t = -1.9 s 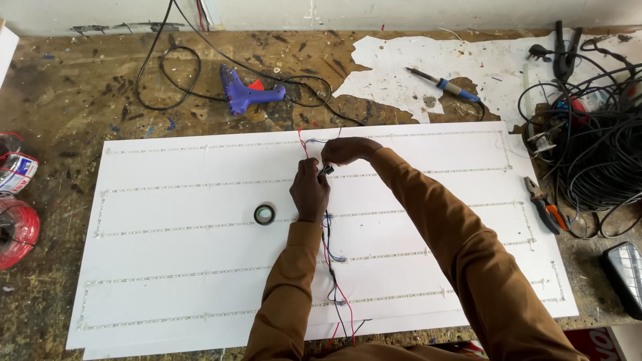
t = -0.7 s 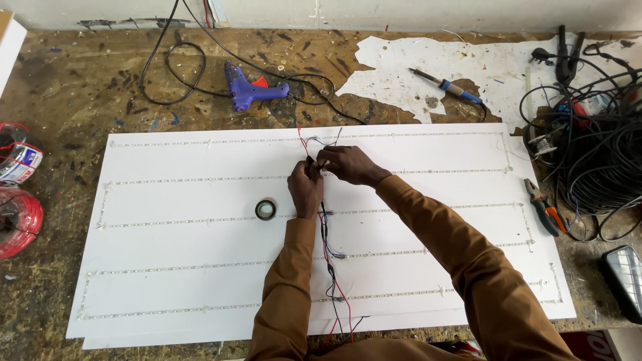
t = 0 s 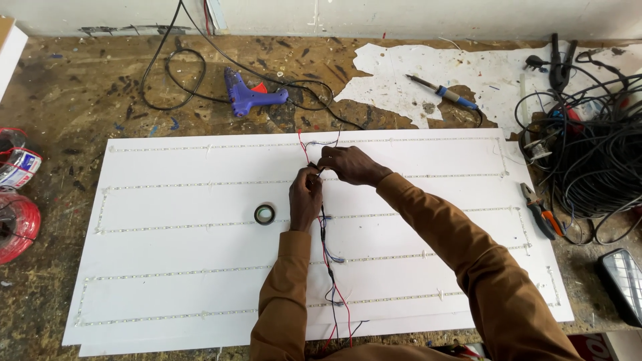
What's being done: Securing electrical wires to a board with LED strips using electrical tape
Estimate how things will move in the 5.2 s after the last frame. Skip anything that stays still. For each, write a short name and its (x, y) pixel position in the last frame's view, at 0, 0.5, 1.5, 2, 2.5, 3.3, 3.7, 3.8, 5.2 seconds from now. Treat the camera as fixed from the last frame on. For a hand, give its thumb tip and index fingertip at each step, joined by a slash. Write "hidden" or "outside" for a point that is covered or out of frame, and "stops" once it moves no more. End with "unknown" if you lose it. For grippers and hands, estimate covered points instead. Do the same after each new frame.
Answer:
right hand: (325, 167)/(322, 168) (325, 165)/(319, 162) (318, 163)/(320, 163) (335, 167)/(321, 154) (325, 163)/(321, 164) (327, 162)/(317, 155) (325, 170)/(320, 169) stops

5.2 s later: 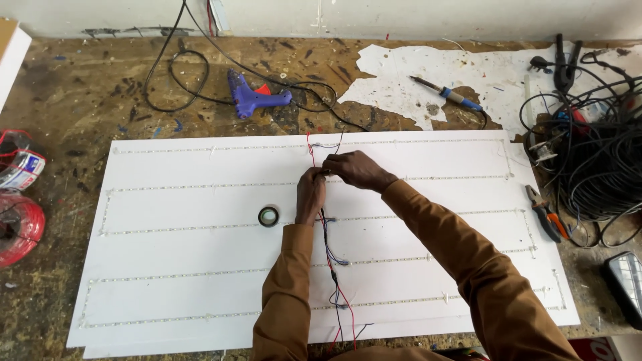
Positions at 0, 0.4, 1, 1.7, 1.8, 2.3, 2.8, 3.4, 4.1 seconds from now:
black electrical tape roll: (268, 217) (268, 217) (268, 217) (268, 217) (268, 217) (268, 217) (272, 214) (307, 220) (307, 221)
red and black wire bundle: (326, 243) (327, 243) (333, 245) (327, 242) (326, 243) (326, 255) (324, 261) (324, 273) (324, 273)
short strip of black tape: hidden hidden (329, 167) (326, 168) (324, 169) (319, 174) (320, 187) stops
left hand: (322, 175)/(327, 170) (328, 176)/(327, 177) (326, 171)/(326, 172) (322, 168)/(323, 171) (320, 170)/(323, 172) (314, 176)/(317, 168) (277, 223)/(276, 221) (314, 230)/(315, 223) (312, 229)/(316, 225)
right hand: (327, 174)/(327, 170) (329, 170)/(326, 169) (337, 161)/(337, 151) (336, 165)/(332, 159) (335, 164)/(331, 161) (330, 176)/(317, 169) (325, 189)/(317, 188) (318, 224)/(313, 209) (325, 217)/(321, 223)

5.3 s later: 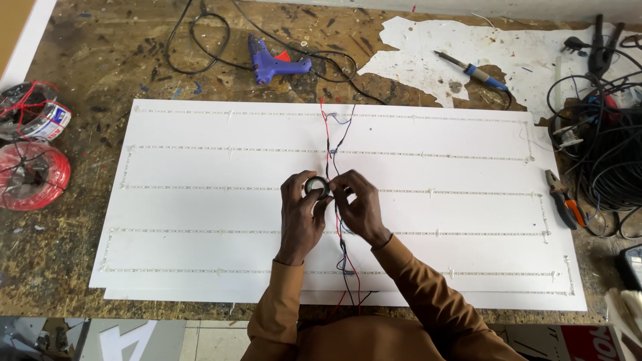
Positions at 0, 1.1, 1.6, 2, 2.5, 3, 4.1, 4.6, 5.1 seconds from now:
black electrical tape roll: (317, 188) (276, 165) (274, 171) (279, 190) (235, 162) (274, 179) hidden (277, 177) (277, 177)
red and black wire bundle: (339, 221) (339, 221) (339, 221) (339, 221) (339, 221) (339, 221) (339, 221) (341, 194) (342, 191)
short strip of black tape: hidden hidden hidden hidden (288, 270) (325, 177) (322, 167) (345, 131) (333, 112)
left hand: (330, 197)/(326, 196) (286, 155)/(279, 147) (286, 165)/(286, 157) (293, 181)/(301, 182) (243, 161)/(233, 154) (271, 173)/(262, 167) (314, 159)/(317, 161) (331, 118)/(321, 115) (321, 118)/(325, 115)
right hand: (330, 185)/(329, 184) (310, 180)/(293, 153) (288, 179)/(283, 180) (295, 198)/(292, 204) (289, 262)/(285, 272) (324, 169)/(317, 168) (325, 168)/(320, 169) (347, 133)/(343, 137) (337, 114)/(332, 115)

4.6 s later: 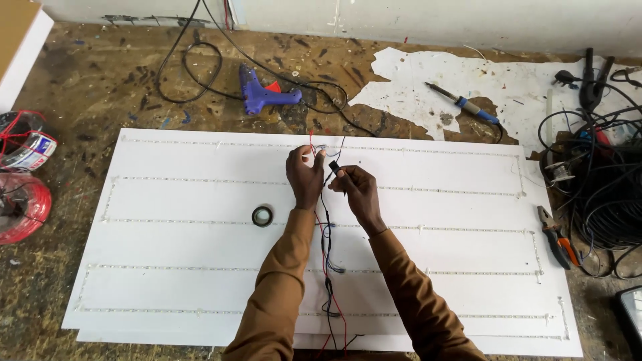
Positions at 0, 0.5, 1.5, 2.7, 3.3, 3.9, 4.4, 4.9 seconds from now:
short strip of black tape: (334, 167) (324, 145) (321, 148) (321, 151) (326, 151) (323, 142) (328, 137) (329, 135)
left hand: (322, 152)/(311, 148) (312, 151)/(315, 148) (316, 152)/(319, 152) (313, 152)/(318, 148) (323, 158)/(323, 159) (321, 156)/(326, 156) (326, 154)/(329, 151) (325, 153)/(330, 151)
right hand: (336, 170)/(333, 173) (327, 147)/(323, 147) (325, 149)/(320, 150) (324, 153)/(322, 157) (329, 145)/(327, 149) (328, 148)/(326, 145) (329, 139)/(330, 136) (333, 140)/(331, 136)

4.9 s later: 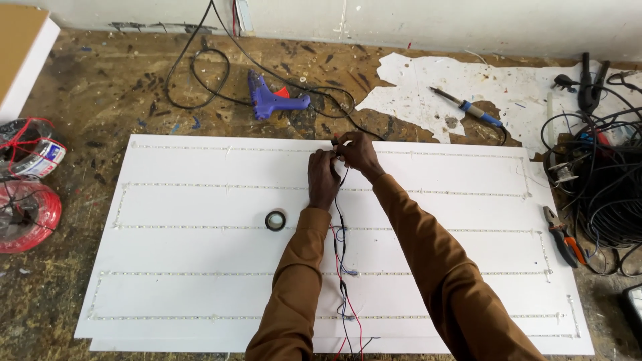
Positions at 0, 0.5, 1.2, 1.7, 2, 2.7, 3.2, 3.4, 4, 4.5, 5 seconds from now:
short strip of black tape: (335, 143) (334, 153) (331, 158) (328, 158) (329, 160) (334, 149) (331, 156) (332, 159) (332, 158) (335, 152) (329, 154)
left hand: (332, 162)/(337, 160) (324, 159)/(330, 157) (323, 158)/(328, 157) (321, 158)/(328, 157) (323, 158)/(330, 157) (326, 162)/(335, 155) (324, 158)/(330, 156) (325, 161)/(334, 158) (325, 162)/(333, 164) (326, 165)/(335, 156) (322, 157)/(325, 153)
right hand: (339, 149)/(336, 145) (336, 145)/(334, 133) (343, 157)/(329, 143) (327, 153)/(329, 151) (332, 158)/(332, 161) (339, 148)/(336, 150) (334, 156)/(322, 144) (336, 161)/(323, 139) (332, 152)/(333, 155) (333, 149)/(333, 152) (333, 153)/(324, 142)

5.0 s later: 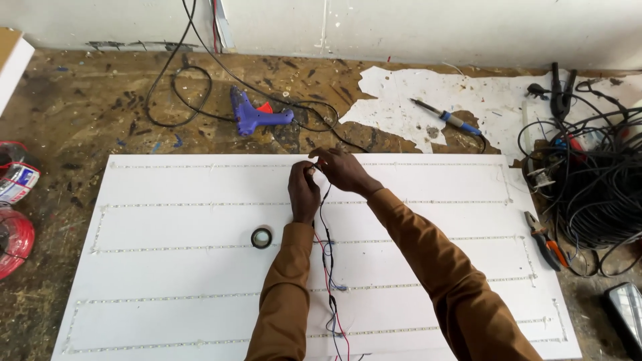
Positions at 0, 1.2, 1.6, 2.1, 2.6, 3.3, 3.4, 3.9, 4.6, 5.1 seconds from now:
left hand: (308, 168)/(312, 165) (312, 173)/(319, 171) (315, 177)/(321, 166) (312, 172)/(318, 168) (321, 175)/(324, 167) (310, 164)/(316, 168) (310, 164)/(316, 169) (311, 180)/(317, 165) stops
right hand: (319, 164)/(310, 154) (315, 159)/(313, 158) (323, 161)/(322, 152) (324, 167)/(326, 173) (326, 165)/(321, 170) (321, 173)/(320, 167) (321, 172)/(319, 168) (325, 168)/(324, 166) (331, 174)/(320, 161) (323, 163)/(321, 163)

